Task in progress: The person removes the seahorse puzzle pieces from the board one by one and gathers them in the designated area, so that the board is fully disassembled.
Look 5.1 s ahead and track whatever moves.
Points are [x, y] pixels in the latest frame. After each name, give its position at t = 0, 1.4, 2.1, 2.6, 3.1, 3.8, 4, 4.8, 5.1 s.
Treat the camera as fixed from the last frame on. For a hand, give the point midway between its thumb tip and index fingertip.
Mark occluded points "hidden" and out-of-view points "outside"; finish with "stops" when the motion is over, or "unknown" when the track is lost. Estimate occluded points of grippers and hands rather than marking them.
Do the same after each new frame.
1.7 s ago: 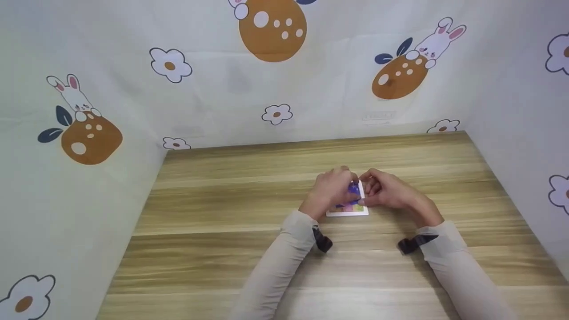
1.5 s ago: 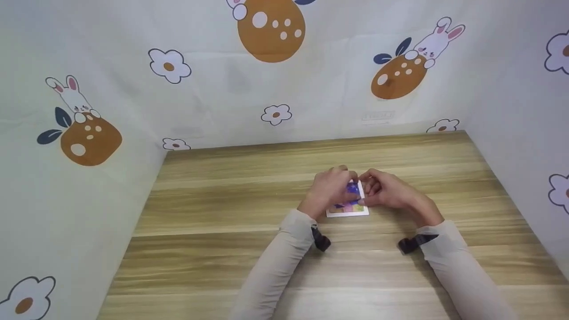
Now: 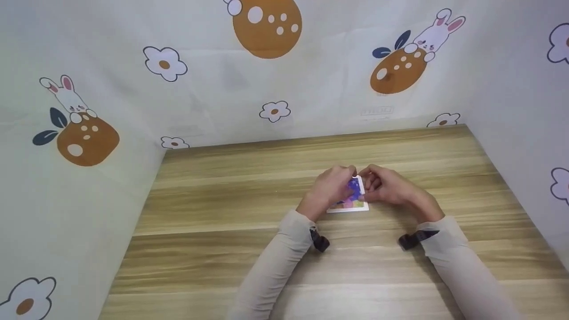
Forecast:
blue starry corner puzzle piece: [354, 183] [354, 183] [354, 183] [353, 182] [352, 182] [331, 178] [320, 182] [316, 186] [312, 182]
left hand: [348, 186] [349, 186] [351, 185] [351, 185] [350, 184] [328, 180] [316, 183] [311, 187] [310, 186]

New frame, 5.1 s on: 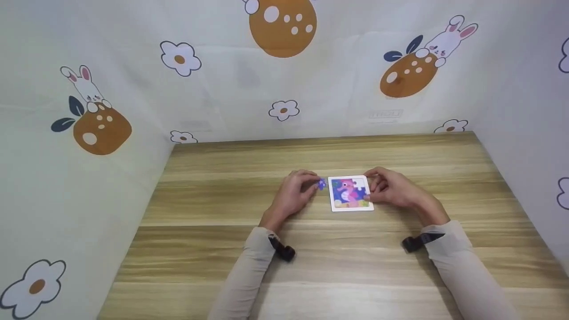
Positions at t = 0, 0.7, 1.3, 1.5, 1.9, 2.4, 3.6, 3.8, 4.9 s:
left hand: [316, 185] [337, 187] [351, 188] [351, 188] [351, 188] [351, 188] [346, 184] [347, 185] [344, 181]

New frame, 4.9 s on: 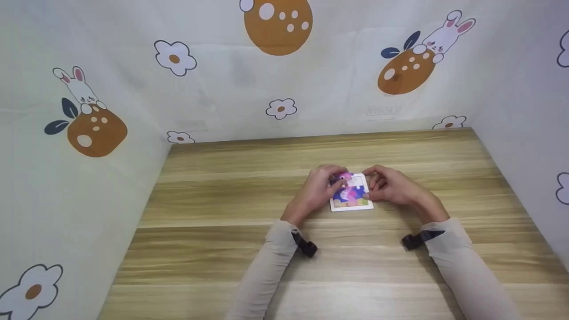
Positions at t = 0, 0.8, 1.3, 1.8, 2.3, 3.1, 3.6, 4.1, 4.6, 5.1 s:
pink seahorse head puzzle piece: [345, 177] [306, 176] [306, 181] stops
left hand: [343, 179] [304, 179] [304, 184] [305, 183] [317, 184] [338, 190] [338, 190] [335, 188] [334, 187] [331, 182]

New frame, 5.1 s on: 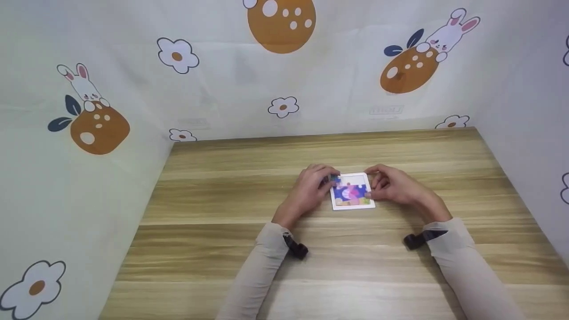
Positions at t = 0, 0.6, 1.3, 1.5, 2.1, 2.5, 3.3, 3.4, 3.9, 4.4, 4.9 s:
blue and teal corner puzzle piece: [335, 179] [318, 171] [298, 179] stops
left hand: [333, 181] [317, 174] [294, 179] [291, 182] [292, 184] [292, 181] [338, 188] [345, 191] [356, 192] stops

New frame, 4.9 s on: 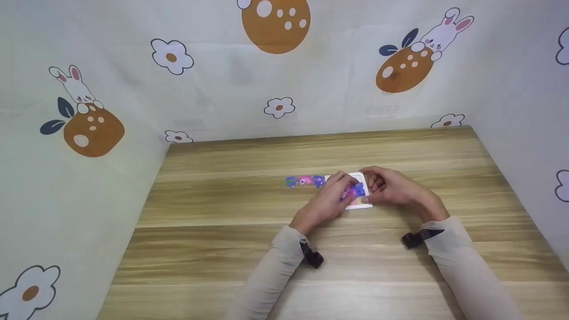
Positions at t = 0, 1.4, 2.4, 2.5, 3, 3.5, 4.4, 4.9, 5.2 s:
blue side-edge puzzle piece: [358, 189] [358, 190] [358, 189] [358, 189] [347, 183] [327, 186] [319, 193] stops
left hand: [352, 192] [351, 189] [351, 187] [351, 187] [340, 183] [320, 187] [312, 194] stops

